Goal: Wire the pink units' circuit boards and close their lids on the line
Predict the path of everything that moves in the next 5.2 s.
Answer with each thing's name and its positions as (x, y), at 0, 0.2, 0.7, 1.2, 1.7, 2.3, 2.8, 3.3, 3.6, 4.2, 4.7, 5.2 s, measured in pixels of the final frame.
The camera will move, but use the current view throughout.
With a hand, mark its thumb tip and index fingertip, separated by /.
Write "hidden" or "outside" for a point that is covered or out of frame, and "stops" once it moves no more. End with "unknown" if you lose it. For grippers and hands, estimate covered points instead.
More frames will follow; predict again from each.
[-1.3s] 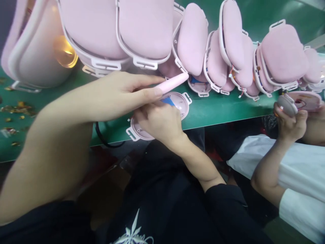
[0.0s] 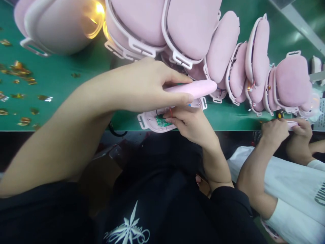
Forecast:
pink oval unit with padded lid: (178, 100) (178, 100) (177, 100) (179, 98) (179, 99) (178, 98) (173, 100) (178, 102) (179, 100) (182, 103) (184, 104) (184, 109)
left hand: (192, 98)/(188, 87) (190, 97)/(189, 87) (188, 99)/(190, 92) (186, 98)/(189, 94) (186, 99)/(191, 94) (184, 100)/(187, 88) (181, 92)/(186, 75) (179, 108)/(186, 85) (176, 105)/(185, 84) (176, 112)/(186, 88) (178, 113)/(186, 90) (177, 122)/(185, 95)
right hand: (168, 117)/(162, 120) (169, 116)/(162, 118) (168, 117)/(163, 119) (169, 117)/(166, 118) (167, 117)/(164, 119) (166, 127)/(161, 121) (180, 99)/(172, 97) (172, 116)/(160, 115) (170, 116)/(160, 120) (169, 120)/(169, 122) (173, 119)/(173, 124) (174, 125)/(168, 129)

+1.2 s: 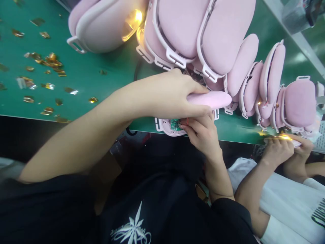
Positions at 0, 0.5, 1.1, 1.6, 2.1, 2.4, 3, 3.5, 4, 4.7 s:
pink oval unit with padded lid: (197, 107) (197, 108) (196, 106) (191, 109) (197, 111) (198, 110) (200, 112) (201, 113) (199, 118) (226, 145)
left hand: (209, 110)/(207, 105) (209, 111)/(209, 105) (207, 111)/(205, 98) (208, 105)/(209, 87) (202, 119)/(207, 96) (201, 116)/(206, 95) (199, 122)/(207, 99) (200, 123)/(206, 101) (197, 131)/(203, 105) (214, 149)/(231, 142)
right hand: (183, 123)/(179, 123) (182, 123)/(178, 124) (178, 133)/(174, 126) (196, 107)/(188, 104) (187, 123)/(176, 120) (185, 123)/(175, 125) (183, 127)/(182, 128) (188, 126)/(185, 130) (186, 131)/(178, 133) (228, 148)/(245, 138)

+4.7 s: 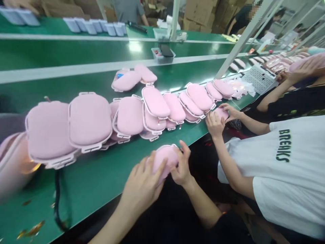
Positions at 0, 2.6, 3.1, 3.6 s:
pink oval unit with padded lid: (145, 74) (169, 69) (172, 75) hidden
left hand: (161, 172)/(167, 156) (173, 63)/(168, 64) (183, 73)/(179, 68) unknown
right hand: (169, 162)/(172, 145) (229, 131)/(224, 126) (216, 129)/(209, 127) (178, 172)/(175, 170)

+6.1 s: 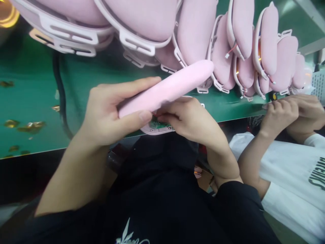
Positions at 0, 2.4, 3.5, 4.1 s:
pink oval unit with padded lid: (167, 97) (165, 99) (165, 100) (169, 110)
left hand: (154, 112)/(158, 79) (150, 111)/(157, 83) (150, 112)/(159, 83) (158, 127)/(168, 95)
right hand: (158, 115)/(153, 120) (161, 121)/(154, 122) (163, 120)/(154, 120) (165, 134)/(157, 131)

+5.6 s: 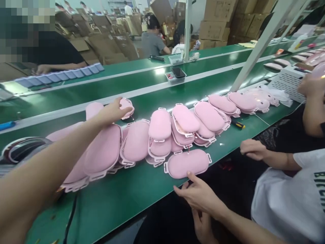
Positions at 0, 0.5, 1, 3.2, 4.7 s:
pink oval unit with padded lid: (124, 108) (127, 106) (121, 99) (106, 198) (106, 200)
left hand: (134, 106)/(131, 99) (136, 103)/(134, 100) (129, 103)/(119, 88) (79, 208)/(99, 192) (70, 215)/(95, 195)
right hand: (185, 176)/(183, 182) (181, 164)/(181, 173) (193, 198)/(194, 193) (108, 210)/(107, 214) (112, 215)/(106, 213)

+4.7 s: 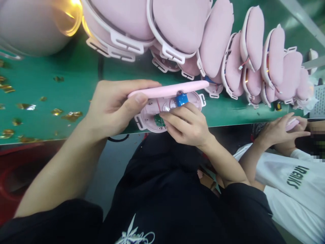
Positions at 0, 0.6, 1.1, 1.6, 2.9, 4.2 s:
left hand: (147, 92)/(160, 87) (149, 94)/(167, 89) (152, 103)/(162, 87) (153, 105)/(163, 89) (154, 106)/(164, 93) (154, 109)/(164, 95)
right hand: (165, 120)/(154, 114) (143, 113)/(134, 115) (165, 121)/(150, 117) (171, 119)/(155, 112) (172, 116)/(160, 116) (158, 118)/(159, 122)

